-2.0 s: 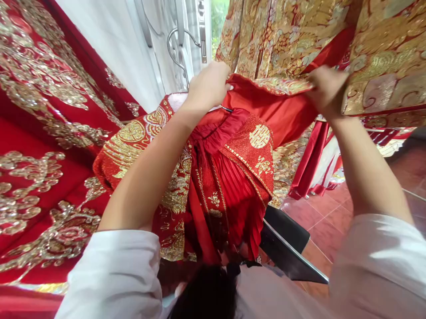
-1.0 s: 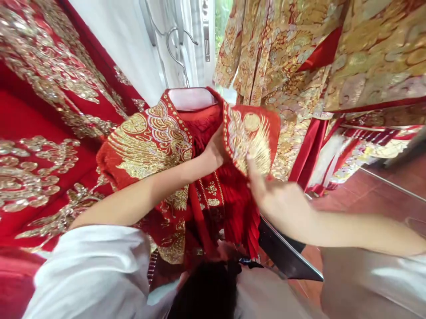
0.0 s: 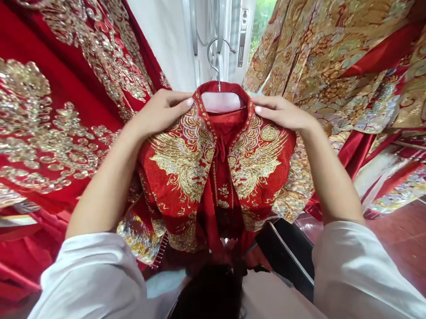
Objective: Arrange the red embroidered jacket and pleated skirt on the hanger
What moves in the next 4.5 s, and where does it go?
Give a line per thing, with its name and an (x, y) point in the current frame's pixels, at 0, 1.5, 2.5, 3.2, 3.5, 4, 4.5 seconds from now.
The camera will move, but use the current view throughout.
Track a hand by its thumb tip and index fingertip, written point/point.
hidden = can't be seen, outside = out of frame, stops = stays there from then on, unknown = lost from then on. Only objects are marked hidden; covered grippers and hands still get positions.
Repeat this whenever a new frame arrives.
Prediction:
red jacket with gold embroidery: (213, 168) (217, 170) (220, 167) (223, 175) (221, 172) stops
left hand: (191, 99)/(185, 117) (205, 217)/(206, 216) (218, 213)/(223, 210) (211, 161)/(212, 161) (200, 97)/(194, 114) (189, 86)/(174, 111) (190, 89)/(181, 111)
right hand: (255, 111)/(253, 117) (222, 198)/(233, 206) (217, 188)/(218, 192) (254, 123)/(258, 108) (247, 92)/(250, 103) (244, 83)/(262, 101) (243, 81)/(247, 102)

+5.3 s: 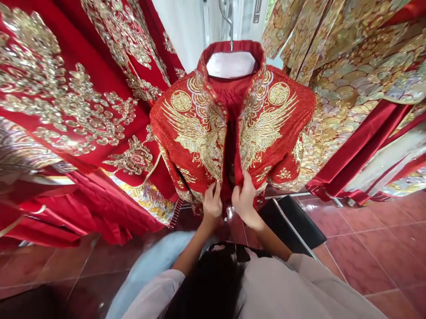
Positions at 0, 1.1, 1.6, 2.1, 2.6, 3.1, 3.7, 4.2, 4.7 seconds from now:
red jacket with gold embroidery: (226, 133) (228, 132) (229, 139) (228, 141) (228, 142) (228, 141) (230, 139) stops
left hand: (216, 193)/(218, 181) (213, 202)/(211, 200) (224, 205)/(220, 205) (225, 205)/(221, 206) (229, 202)/(227, 203) (229, 200)/(225, 198) (229, 201)/(226, 199) unknown
right hand: (239, 185)/(238, 168) (241, 202)/(244, 200) (244, 206)/(248, 205) (240, 200)/(243, 199) (232, 203)/(236, 202) (231, 205)/(235, 200) (231, 201)/(234, 202) (228, 201)/(231, 206) (227, 201)/(228, 208)

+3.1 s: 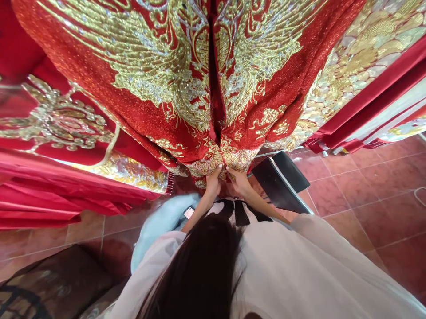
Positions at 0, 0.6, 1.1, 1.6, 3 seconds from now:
red jacket with gold embroidery: (215, 89) (218, 85) (217, 85) (218, 81) (212, 80)
right hand: (226, 169)/(230, 164) (224, 166)/(228, 165) (221, 165)/(225, 170) (220, 166)/(223, 172) outside

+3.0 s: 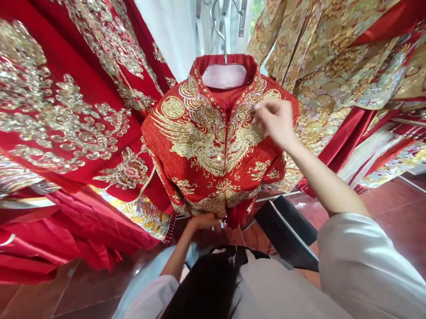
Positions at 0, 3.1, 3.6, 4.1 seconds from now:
red jacket with gold embroidery: (223, 146) hidden hidden (292, 250)
red pleated skirt: (238, 213) (238, 213) (221, 159) (216, 151)

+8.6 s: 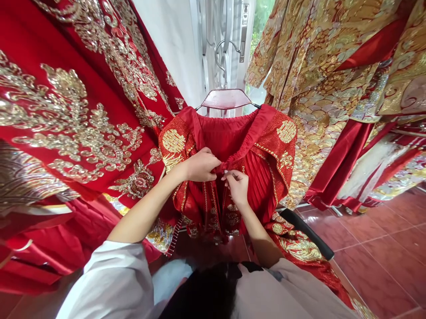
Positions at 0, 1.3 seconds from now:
right hand: (226, 171)/(224, 180) (266, 147)/(267, 147)

